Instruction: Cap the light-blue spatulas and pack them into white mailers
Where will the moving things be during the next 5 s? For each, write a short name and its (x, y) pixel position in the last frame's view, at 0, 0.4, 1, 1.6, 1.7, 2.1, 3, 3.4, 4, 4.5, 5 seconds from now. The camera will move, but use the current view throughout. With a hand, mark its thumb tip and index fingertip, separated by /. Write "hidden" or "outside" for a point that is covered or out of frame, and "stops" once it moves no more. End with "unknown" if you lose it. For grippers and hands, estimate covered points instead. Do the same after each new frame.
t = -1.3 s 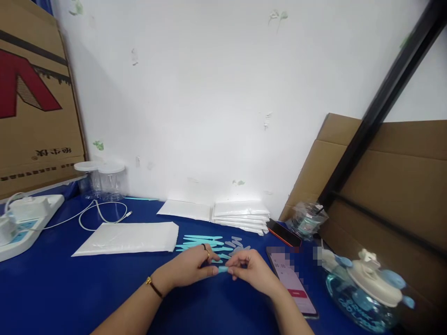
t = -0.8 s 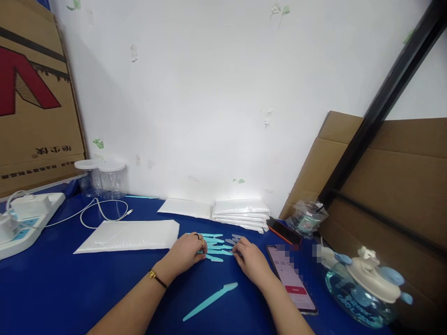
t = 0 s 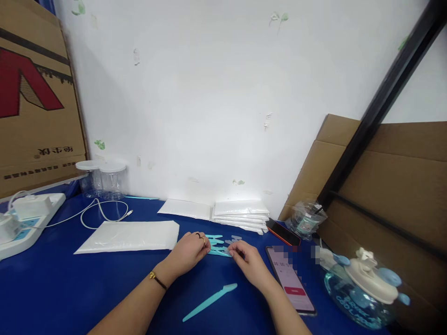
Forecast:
light-blue spatula: (215, 252) (215, 252) (215, 262) (211, 266) stops
clear plastic cap: (228, 250) (227, 253) (224, 263) (225, 268) (225, 268) (225, 268) (225, 268) hidden hidden hidden hidden
clear plastic cap: hidden hidden hidden (241, 259) (238, 258) (239, 251) (234, 253) (231, 268) (231, 268) (231, 268) hidden
clear plastic cap: hidden hidden hidden hidden hidden hidden hidden hidden (244, 253) (237, 249) (233, 254)
left hand: (209, 247)/(206, 253) (208, 246)/(206, 252) (209, 258)/(209, 260) (206, 253)/(204, 255) (206, 252)/(203, 255) (206, 250)/(204, 252) (206, 252)/(204, 253) (206, 252)/(207, 251) (206, 248)/(205, 249) (207, 245)/(205, 246) (207, 250)/(207, 247)
right hand: (233, 250)/(230, 254) (232, 251)/(228, 256) (248, 243)/(243, 245) (247, 261)/(245, 262) (243, 260)/(242, 261) (242, 254)/(240, 255) (239, 254)/(237, 256) (255, 248)/(251, 249) (247, 255)/(247, 256) (240, 251)/(239, 251) (244, 251)/(239, 252)

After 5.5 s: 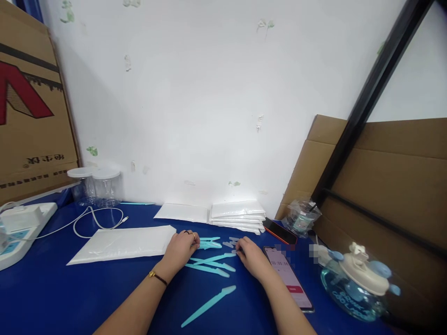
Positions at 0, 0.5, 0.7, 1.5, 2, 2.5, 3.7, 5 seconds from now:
light-blue spatula: (207, 246) (208, 245) (213, 242) (217, 257) (217, 256) (217, 256) hidden hidden
light-blue spatula: hidden hidden hidden hidden (208, 245) (209, 243) (217, 254) hidden
clear plastic cap: hidden (239, 244) (233, 241) (230, 255) (230, 254) (230, 254) hidden hidden
clear plastic cap: hidden hidden hidden hidden (242, 249) (236, 239) (226, 253) hidden
left hand: (197, 245)/(197, 246) (201, 240)/(201, 243) (205, 243)/(205, 246) (208, 250)/(207, 251) (201, 245)/(201, 247) (200, 244)/(201, 245) (209, 247)/(209, 251) (207, 241)/(203, 250)
right hand: (241, 251)/(236, 252) (238, 243)/(242, 244) (239, 237)/(237, 240) (244, 236)/(242, 236) (245, 247)/(243, 247) (242, 237)/(242, 238) (231, 251)/(231, 251) (236, 240)/(233, 240)

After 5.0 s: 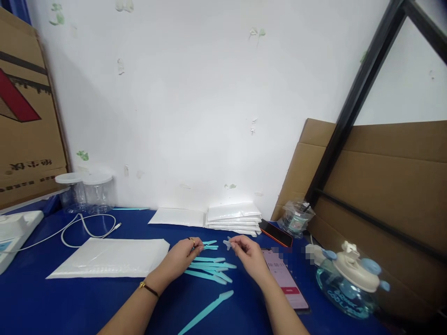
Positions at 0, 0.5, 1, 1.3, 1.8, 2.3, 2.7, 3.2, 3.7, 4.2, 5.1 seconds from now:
light-blue spatula: hidden hidden hidden hidden (204, 242) (204, 242) (204, 242) (204, 242) (203, 242) (205, 240) (211, 253)
clear plastic cap: (228, 243) (220, 249) (216, 254) hidden hidden hidden hidden hidden hidden hidden hidden
left hand: (203, 245)/(200, 254) (205, 248)/(202, 256) (207, 251)/(204, 260) (201, 249)/(203, 252) (195, 251)/(195, 251) (195, 245)/(195, 247) (195, 244)/(195, 246) (199, 247)/(199, 250) (194, 244)/(197, 240) (196, 237)/(196, 244) (205, 248)/(205, 239)
right hand: (233, 243)/(229, 243) (225, 248)/(222, 250) (219, 254)/(216, 255) (240, 240)/(236, 242) (234, 249)/(229, 249) (227, 248)/(224, 250) (229, 246)/(226, 248) (222, 250)/(218, 250) (234, 242)/(231, 241) (229, 242)/(230, 243) (228, 248)/(227, 245)

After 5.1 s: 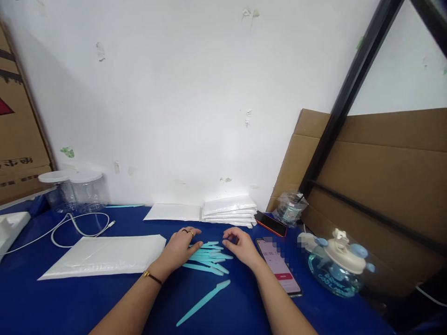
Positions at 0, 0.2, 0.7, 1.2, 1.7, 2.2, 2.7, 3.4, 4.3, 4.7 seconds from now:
bunch of light-blue spatulas: (210, 258) (211, 260) (208, 274) (212, 270) (212, 270) (222, 304) (249, 272) (272, 219) (222, 237) (222, 231)
white bubble mailer: (108, 256) (108, 256) (108, 256) (108, 256) (108, 256) (108, 256) (107, 257) (186, 294) (183, 310) (193, 277)
left hand: (202, 243)/(202, 234) (204, 293)/(205, 244) (202, 279)/(206, 268) (208, 280)/(211, 269) (223, 270)/(224, 266) outside (128, 285)/(153, 232) (190, 262)/(218, 245) (186, 278)/(222, 250) (187, 311)/(197, 271)
right hand: (225, 241)/(224, 238) (222, 288)/(216, 233) (215, 278)/(211, 269) (220, 278)/(214, 265) (202, 252)/(199, 255) (209, 315)/(209, 322) (239, 259)/(236, 260) (266, 192)/(250, 221) (202, 230)/(196, 230) (203, 225)/(202, 236)

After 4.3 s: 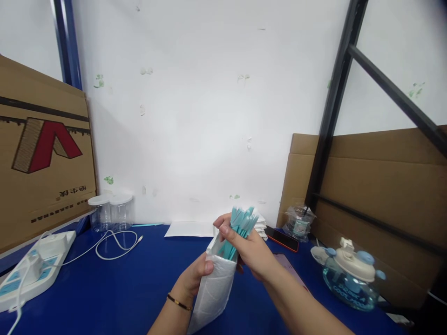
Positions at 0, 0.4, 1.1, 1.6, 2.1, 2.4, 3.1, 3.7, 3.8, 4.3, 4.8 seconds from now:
white bubble mailer: (213, 287) (215, 276) (214, 272) (216, 270) (216, 268) (217, 268) (218, 267) (216, 269) (220, 273) (228, 301) (221, 326)
left hand: (213, 265)/(237, 250) (213, 303)/(217, 275) (217, 316)/(219, 296) (218, 311)/(219, 297) (218, 311)/(220, 296) (218, 315)/(221, 299) (219, 311)/(222, 297) (218, 306)/(223, 292) (221, 316)/(226, 297) outside/(230, 321) outside/(220, 316)
right hand: (223, 226)/(218, 229) (223, 225)/(222, 234) (213, 239)/(217, 239) (217, 234)/(219, 237) (217, 235)/(220, 237) (218, 235)/(220, 238) (224, 234)/(224, 235) (253, 263)/(251, 252) (255, 263)/(251, 250) (248, 256)/(246, 232) (251, 264)/(248, 264)

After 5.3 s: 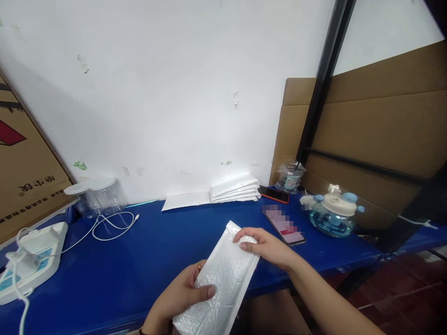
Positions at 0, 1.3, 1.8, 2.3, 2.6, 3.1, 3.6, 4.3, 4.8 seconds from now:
white bubble mailer: (220, 282) (222, 249) (230, 165) (233, 180) stops
white bubble mailer: (186, 200) (186, 200) (186, 200) (186, 200) (186, 200) (177, 201) (206, 249) (225, 247) (226, 251)
left hand: (215, 290)/(223, 269) (173, 248)/(196, 242) (181, 247)/(201, 246) unknown
right hand: (242, 245)/(237, 244) (250, 224)/(243, 215) (243, 153)/(239, 143) (260, 177)/(249, 176) (235, 192)/(226, 177) (197, 206)/(195, 207) (232, 259)/(220, 245) (253, 237)/(248, 229) (248, 245)/(245, 246)

